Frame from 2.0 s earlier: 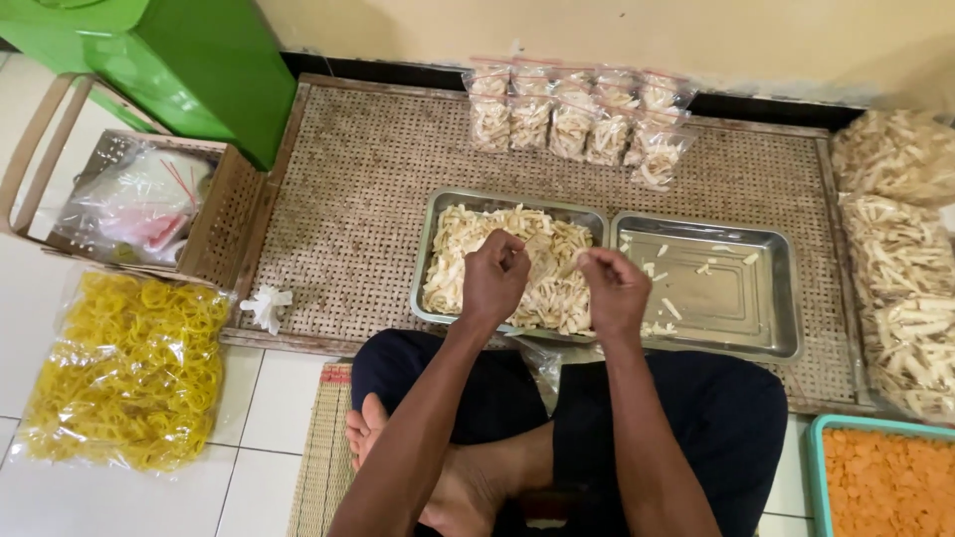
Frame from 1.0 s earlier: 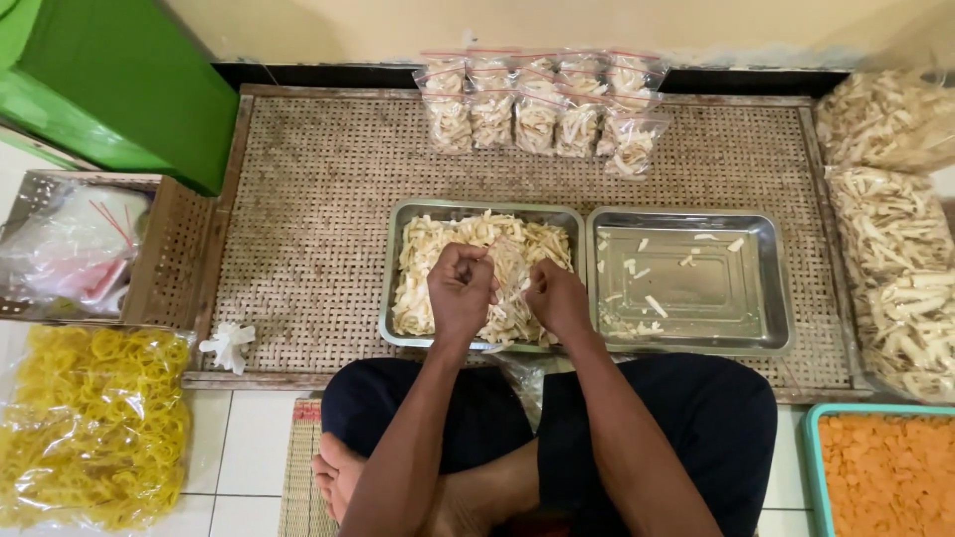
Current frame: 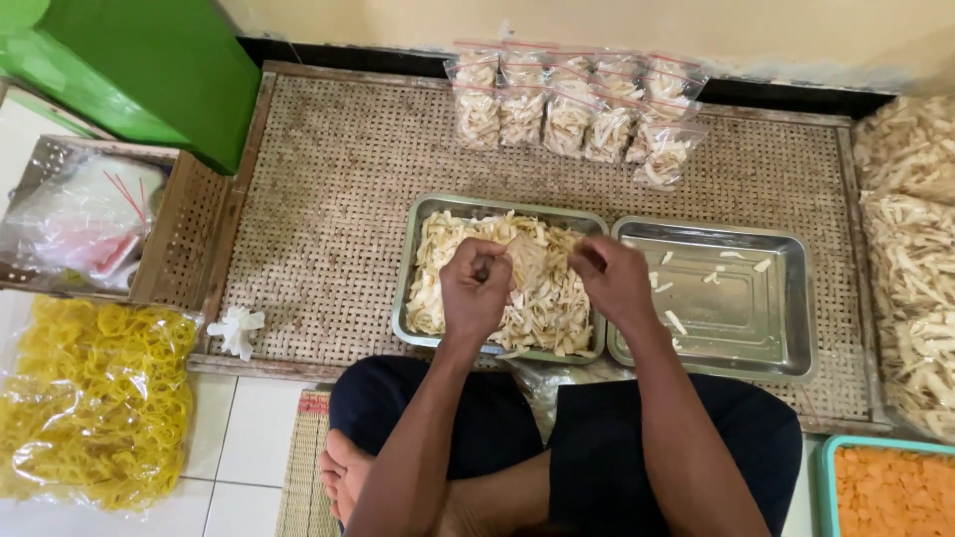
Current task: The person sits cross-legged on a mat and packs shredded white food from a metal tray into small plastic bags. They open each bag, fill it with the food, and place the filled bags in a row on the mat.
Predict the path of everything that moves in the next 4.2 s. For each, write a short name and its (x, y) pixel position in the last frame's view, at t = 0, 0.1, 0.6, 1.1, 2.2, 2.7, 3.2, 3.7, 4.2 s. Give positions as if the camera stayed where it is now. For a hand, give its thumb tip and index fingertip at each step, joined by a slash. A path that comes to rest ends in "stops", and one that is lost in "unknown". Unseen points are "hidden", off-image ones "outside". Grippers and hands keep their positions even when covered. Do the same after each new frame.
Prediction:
small clear zip bag with red seal: (524, 263) (521, 258) (515, 243) (527, 255) (523, 253) (524, 254) (527, 256) (534, 262) (550, 278)
left hand: (501, 259)/(504, 253) (496, 253)/(499, 248) (492, 243)/(494, 237) (508, 253)/(511, 248) (499, 250)/(502, 244) (504, 250)/(506, 246) (509, 253)/(512, 251) (507, 259)/(509, 257) (534, 286)/(537, 275)
right hand: (570, 258)/(575, 248) (566, 270)/(569, 273) (550, 297)/(557, 288) (537, 246)/(542, 235) (578, 265)/(575, 262) (574, 246)/(578, 235) (528, 234)/(527, 236) (554, 252)/(556, 259) (566, 265)/(565, 256)

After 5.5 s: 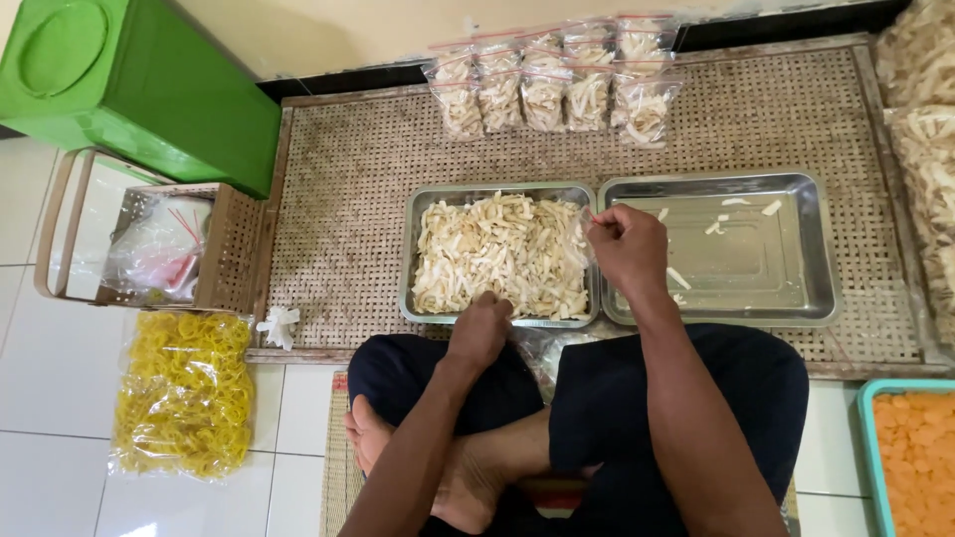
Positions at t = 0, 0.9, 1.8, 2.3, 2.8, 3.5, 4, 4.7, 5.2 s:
small clear zip bag with red seal: (573, 243) (546, 255) (550, 261) (551, 259) (547, 261) (557, 251) (557, 248) (548, 271) (550, 257)
left hand: (504, 322)/(506, 317) (505, 266)/(499, 262) (530, 260)/(529, 255) (536, 263)/(536, 261) (536, 247)/(529, 241) (484, 266)/(471, 249) (475, 270)/(473, 274) (538, 254)/(538, 248) (510, 250)/(503, 239)
right hand: (593, 230)/(590, 227) (564, 235)/(561, 237) (562, 233)/(555, 235) (558, 232)/(552, 233) (555, 235)/(549, 237) (574, 228)/(571, 228) (573, 233)/(569, 232) (562, 240)/(554, 243) (561, 243)/(554, 237)

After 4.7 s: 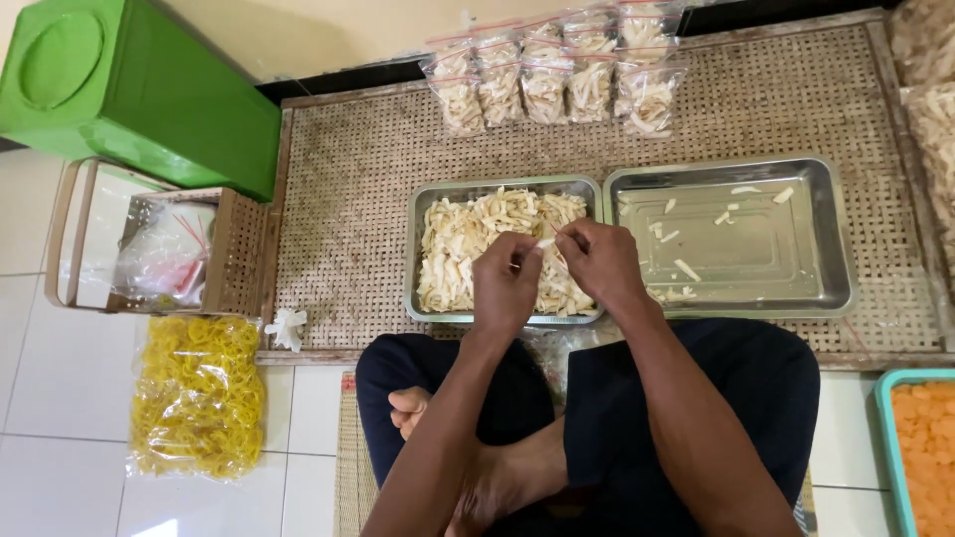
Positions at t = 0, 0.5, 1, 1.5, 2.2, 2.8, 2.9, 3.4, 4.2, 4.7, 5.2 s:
small clear zip bag with red seal: (551, 268) (552, 254) (554, 247) (546, 250) (541, 269) (538, 251) (548, 242) (551, 237) (543, 260) (543, 259) (532, 255)
left hand: (540, 252)/(539, 245) (511, 248)/(504, 237) (506, 274)/(510, 258) (503, 250)/(506, 239) (533, 258)/(534, 252) (517, 258)/(510, 246) (511, 280)/(504, 250) (499, 268)/(508, 261) (535, 257)/(536, 252) (536, 255)/(535, 251) (533, 249)/(518, 258)
right hand: (564, 237)/(556, 240) (562, 240)/(556, 233) (567, 235)/(561, 226) (561, 235)/(555, 229) (543, 239)/(538, 236) (552, 236)/(547, 229) (561, 228)/(556, 219) (564, 227)/(559, 217) (549, 236)/(539, 229) (545, 241)/(534, 231) (537, 244)/(527, 232)

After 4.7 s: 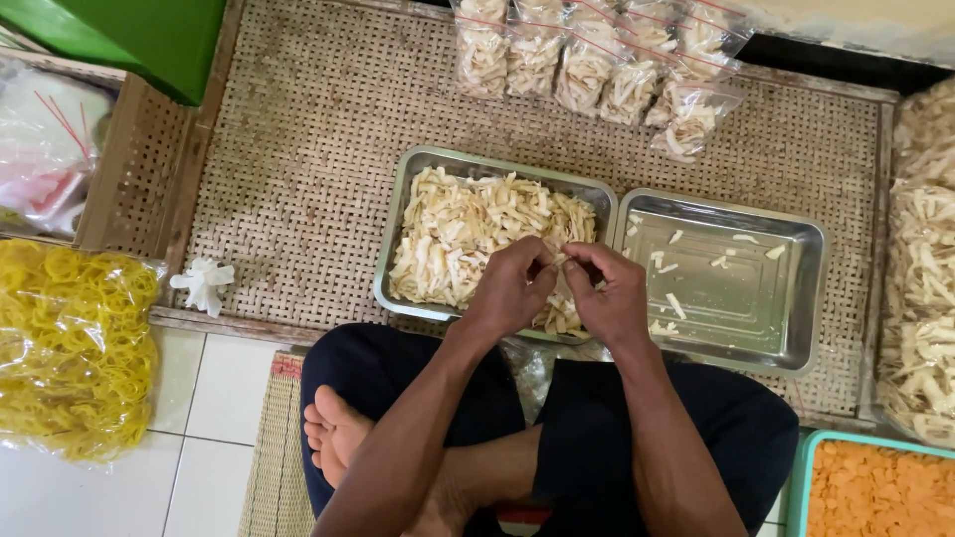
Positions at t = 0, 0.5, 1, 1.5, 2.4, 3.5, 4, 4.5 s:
small clear zip bag with red seal: (560, 277) (552, 273) (561, 282) (532, 284) (570, 229) (560, 230) (578, 226) (585, 224)
left hand: (550, 269)/(550, 264) (553, 264)/(534, 272) (545, 271)/(541, 268) (521, 251)/(531, 250) (491, 228)/(498, 217) (557, 249)/(541, 245) (490, 255)/(493, 238) (492, 263)/(496, 247)
right hand: (569, 259)/(560, 246) (561, 262)/(555, 246) (575, 271)/(574, 250) (550, 299)/(536, 271) (576, 251)/(576, 256) (558, 258)/(565, 268) (582, 243)/(582, 249) (585, 243)/(583, 250)

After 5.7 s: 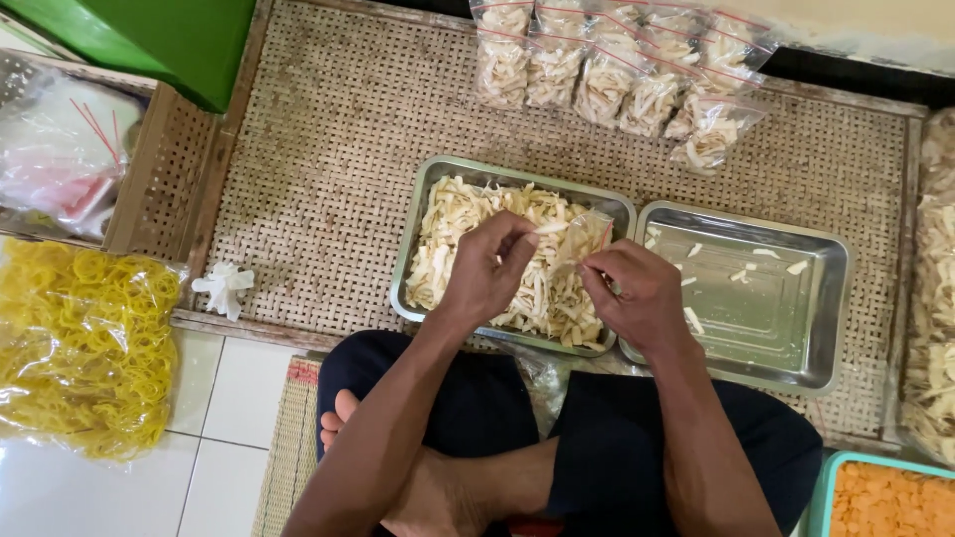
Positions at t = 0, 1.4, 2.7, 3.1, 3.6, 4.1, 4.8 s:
small clear zip bag with red seal: (582, 242) (601, 237) (577, 241) stops
left hand: (532, 235)/(537, 237) (467, 242)/(466, 237) (551, 248)/(545, 236) (556, 256)/(558, 254) (517, 258)/(519, 245) (474, 271)/(479, 259) (476, 261)/(484, 250)
right hand: (583, 262)/(583, 272) (602, 254)/(603, 260) (567, 268)/(574, 278) stops

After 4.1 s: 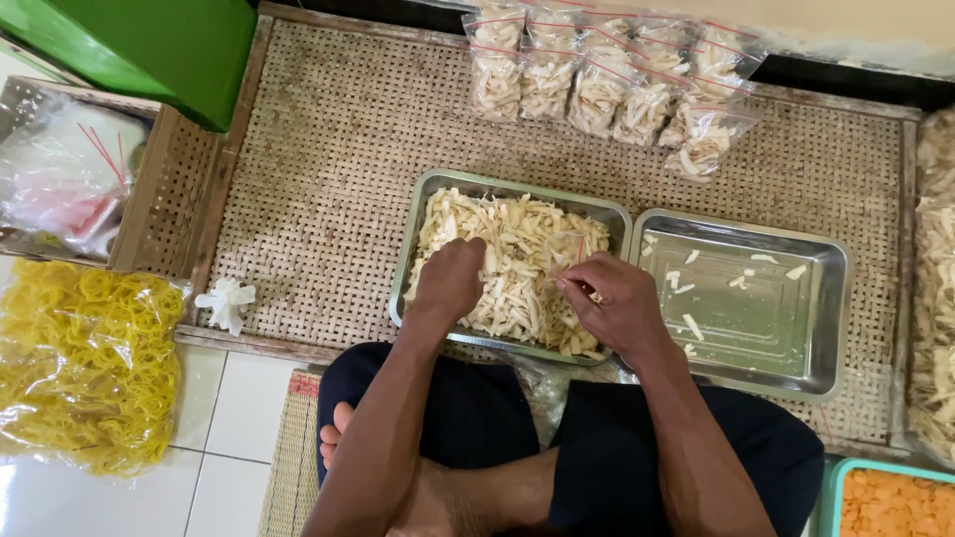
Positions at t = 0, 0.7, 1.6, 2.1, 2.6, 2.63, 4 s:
small clear zip bag with red seal: (564, 254) (565, 251) (554, 257) (554, 260) (594, 267) (596, 270) (583, 286)
left hand: (473, 281)/(477, 269) (474, 271)/(481, 260) (524, 264)/(527, 236) (522, 247)/(518, 233) (487, 285)/(490, 264) (484, 284)/(487, 266) (568, 283)/(566, 275)
right hand: (560, 279)/(561, 284) (563, 278)/(563, 285) (557, 281)/(563, 290) (558, 286)/(560, 292) (596, 279)/(597, 287) (598, 282)/(599, 290) (579, 312)/(585, 321)

